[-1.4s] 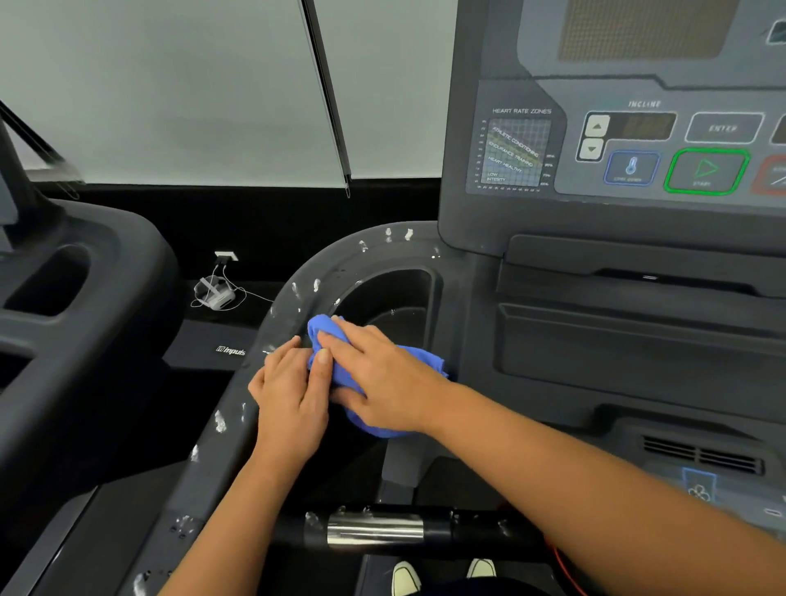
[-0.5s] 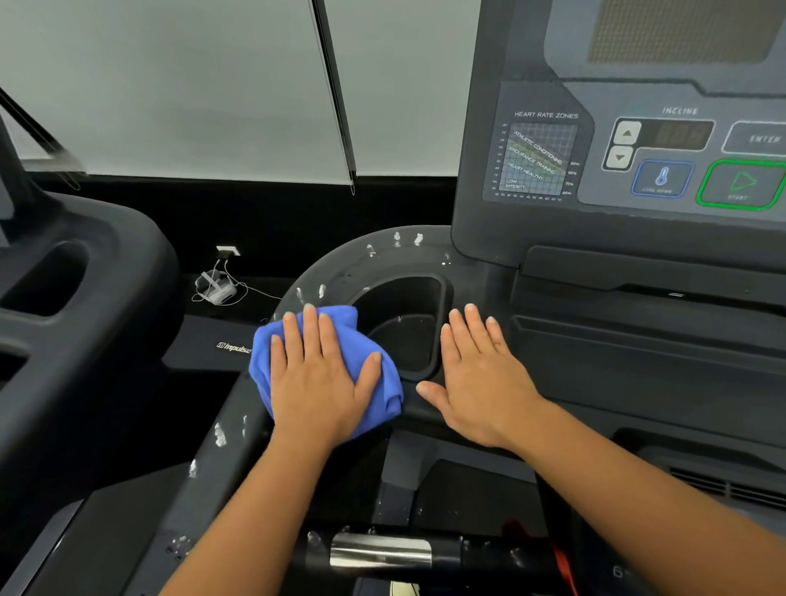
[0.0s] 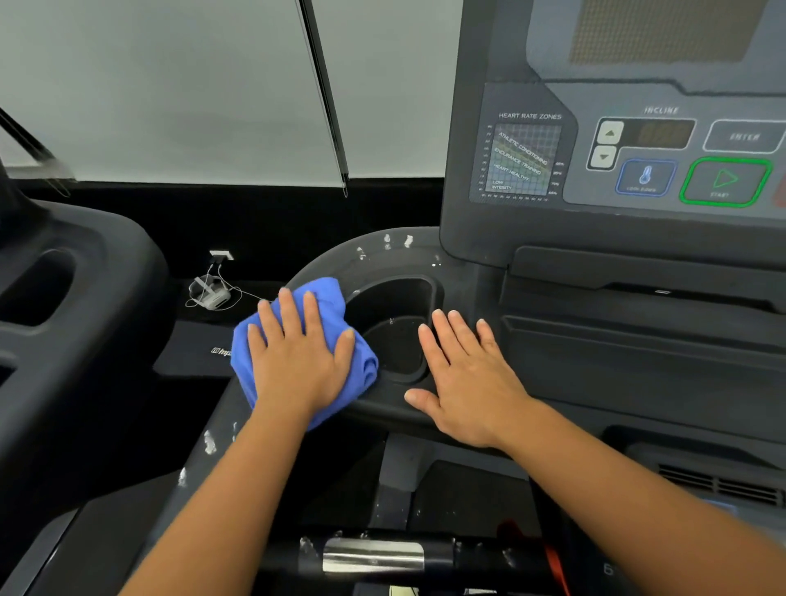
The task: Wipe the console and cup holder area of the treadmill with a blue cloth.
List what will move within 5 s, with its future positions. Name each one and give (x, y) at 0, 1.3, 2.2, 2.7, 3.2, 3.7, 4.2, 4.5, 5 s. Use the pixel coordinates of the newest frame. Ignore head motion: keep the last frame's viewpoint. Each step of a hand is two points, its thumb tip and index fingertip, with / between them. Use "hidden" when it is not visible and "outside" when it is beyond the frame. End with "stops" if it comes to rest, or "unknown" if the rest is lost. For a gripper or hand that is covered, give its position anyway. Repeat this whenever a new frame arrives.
blue cloth: (305, 350) (323, 336) (354, 282) (386, 267) (403, 274) (402, 274) (319, 302) (307, 323) (329, 356)
left hand: (348, 328)/(305, 296) (363, 327)/(332, 288) (388, 271)/(387, 239) (425, 257)/(426, 227) (439, 278)/(455, 264) (448, 284)/(462, 270) (353, 293)/(334, 263) (333, 311)/(297, 287) (357, 349)/(336, 322)
right hand: (407, 384)/(422, 318) (396, 377)/(423, 316) (388, 370)/(419, 312) (387, 370)/(419, 311) (386, 370)/(419, 310) (387, 371)/(420, 311) (389, 372)/(420, 313) (390, 373)/(420, 313) (390, 379)/(424, 314)

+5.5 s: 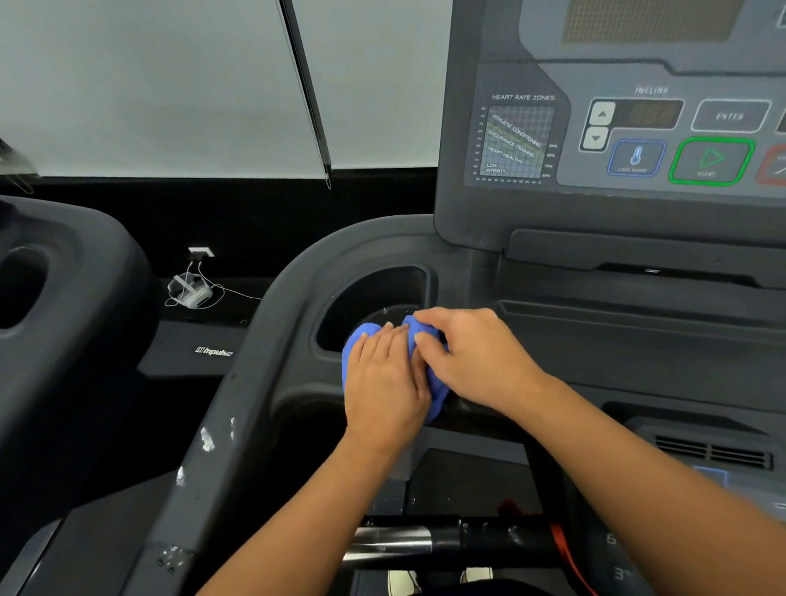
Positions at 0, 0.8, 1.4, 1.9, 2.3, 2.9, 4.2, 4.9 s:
blue cloth: (395, 366) (433, 304) (438, 315) (433, 322) (395, 260) (365, 327) (441, 368) (429, 361)
left hand: (420, 345)/(415, 331) (334, 330)/(301, 303) (321, 325)/(302, 294) (322, 324)/(303, 293) (325, 323)/(305, 290) (315, 327)/(303, 291) (311, 348)/(298, 308) (310, 351)/(300, 309)
right hand: (424, 331)/(410, 313) (384, 327)/(430, 255) (381, 372)/(411, 285) (388, 350)/(396, 313) (400, 248)/(411, 288) (323, 337)/(357, 339) (397, 353)/(425, 289) (374, 366)/(403, 293)

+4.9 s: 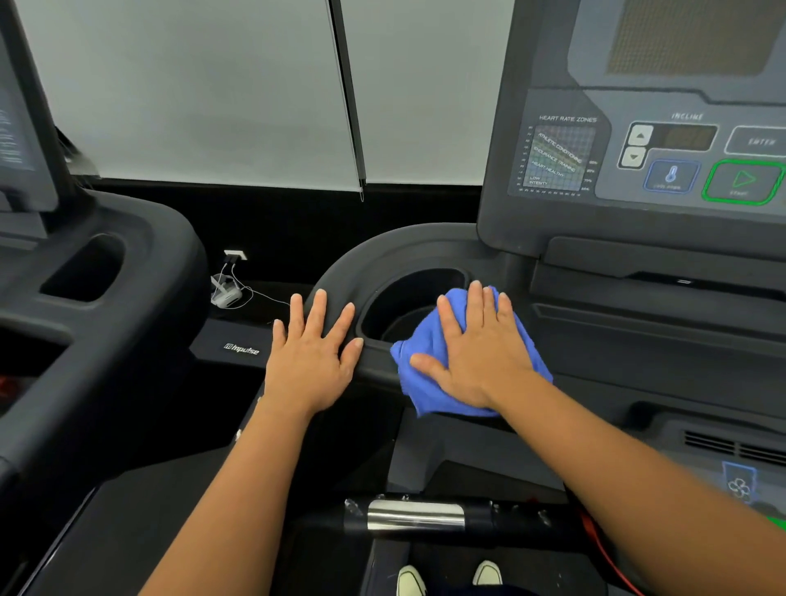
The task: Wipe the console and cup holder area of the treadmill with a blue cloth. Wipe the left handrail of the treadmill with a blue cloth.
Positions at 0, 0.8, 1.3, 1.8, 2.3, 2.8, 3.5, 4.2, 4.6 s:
blue cloth: (467, 353) (474, 379) (436, 382) (373, 361) (330, 351) (317, 360) (288, 374) (270, 420) (275, 398)
left hand: (356, 338)/(348, 300) (354, 346)/(333, 307) (406, 363)/(397, 313) (338, 351)/(340, 309) (385, 347)/(348, 319) (369, 349)/(336, 321) (306, 329)/(277, 347) (318, 416)/(289, 378) (314, 383)/(276, 359)
right hand: (418, 351)/(444, 291) (432, 387)/(457, 341) (414, 345)/(390, 315) (420, 344)/(417, 295) (422, 362)/(430, 321) (419, 361)/(425, 317) (413, 382)/(410, 328) (403, 394)/(393, 351) (407, 396)/(387, 349)

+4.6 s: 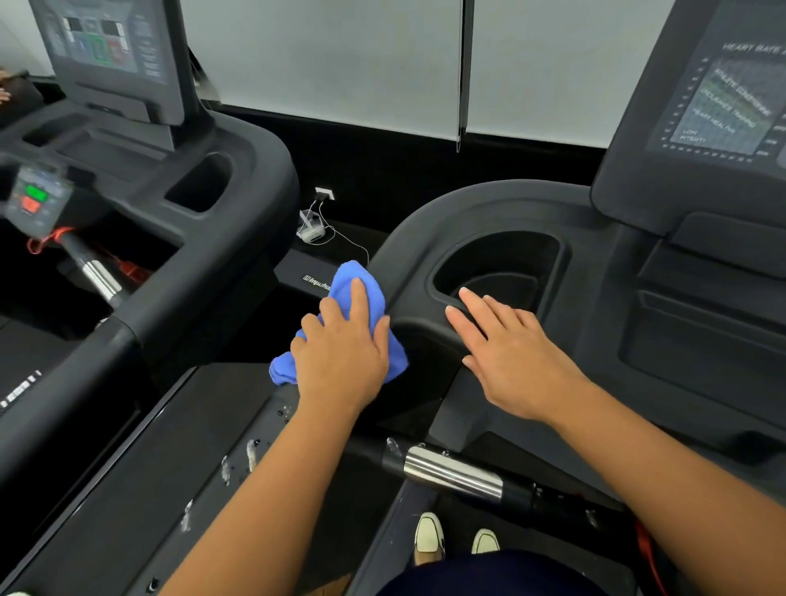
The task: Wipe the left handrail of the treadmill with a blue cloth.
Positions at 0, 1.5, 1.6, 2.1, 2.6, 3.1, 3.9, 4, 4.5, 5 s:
blue cloth: (340, 329) (321, 363) (321, 364) (323, 365) (337, 335) (317, 366) (282, 409) (289, 401) (286, 415) (254, 458)
left hand: (378, 324)/(347, 293) (361, 321)/(319, 319) (362, 341)/(325, 315) (359, 323)/(326, 311) (385, 301)/(353, 267) (355, 316)/(319, 309) (335, 383)/(300, 348) (339, 355)/(298, 326) (321, 348)/(288, 368) (312, 434)/(272, 399)
right hand: (467, 357)/(456, 306) (437, 369)/(450, 298) (439, 370)/(451, 299) (438, 371)/(451, 298) (436, 364)/(449, 300) (405, 341)/(410, 287) (371, 341)/(371, 291) (370, 341)/(371, 291) (372, 349)/(372, 290) (349, 358)/(362, 304)

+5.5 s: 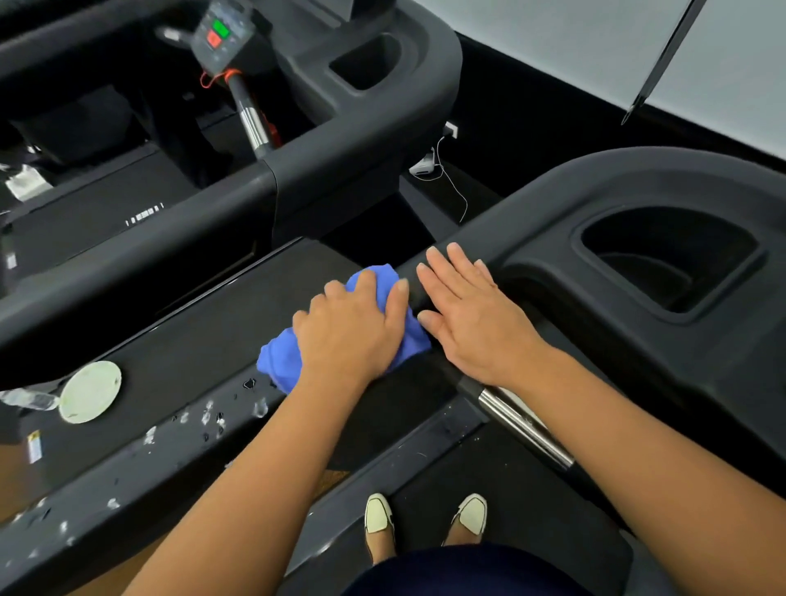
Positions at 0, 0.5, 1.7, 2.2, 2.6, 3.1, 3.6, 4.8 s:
blue cloth: (344, 329) (323, 341) (325, 340) (307, 344) (280, 362) (326, 343) (347, 342) (258, 390)
left hand: (396, 285)/(364, 280) (366, 285)/(346, 297) (389, 328)/(343, 286) (386, 318)/(340, 294) (359, 384)/(318, 318) (265, 375)/(249, 337) (179, 406)/(181, 389) (173, 414)/(192, 391)
right hand: (422, 311)/(423, 268) (427, 310)/(424, 267) (410, 310)/(419, 261) (406, 308)/(416, 258) (327, 351)/(319, 313) (335, 309)/(344, 285) (287, 352)/(324, 314) (222, 405)/(227, 366)

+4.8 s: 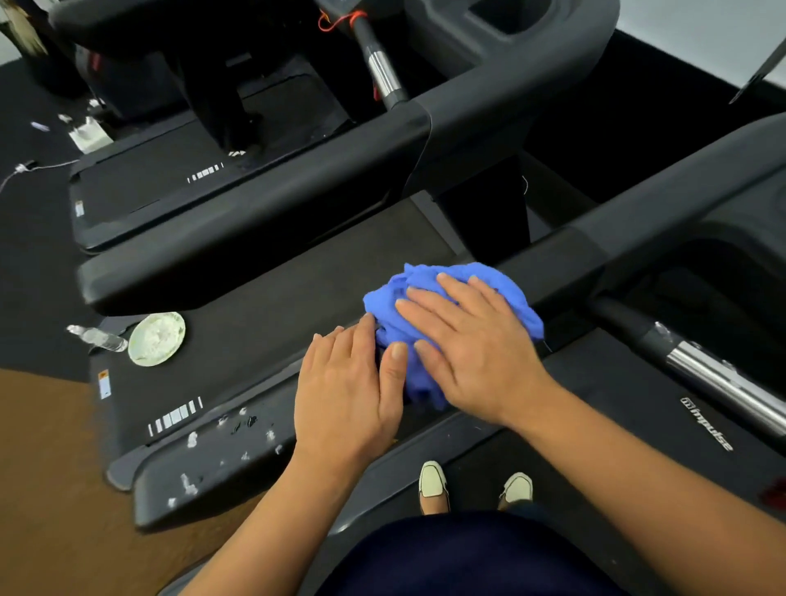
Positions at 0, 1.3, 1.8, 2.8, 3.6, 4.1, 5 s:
blue cloth: (450, 326) (448, 332) (442, 347) (431, 361) (408, 348) (384, 370) (412, 351)
left hand: (392, 336)/(370, 324) (384, 331)/(357, 320) (382, 332)/(359, 318) (394, 342)/(370, 320) (261, 405)/(249, 373) (264, 395)/(250, 372) (258, 396)/(249, 370)
right hand: (419, 336)/(410, 301) (425, 357)/(409, 326) (439, 389)/(407, 369) (438, 372)/(408, 358) (378, 358)/(371, 355) (366, 355)/(367, 357) (413, 334)/(407, 314)

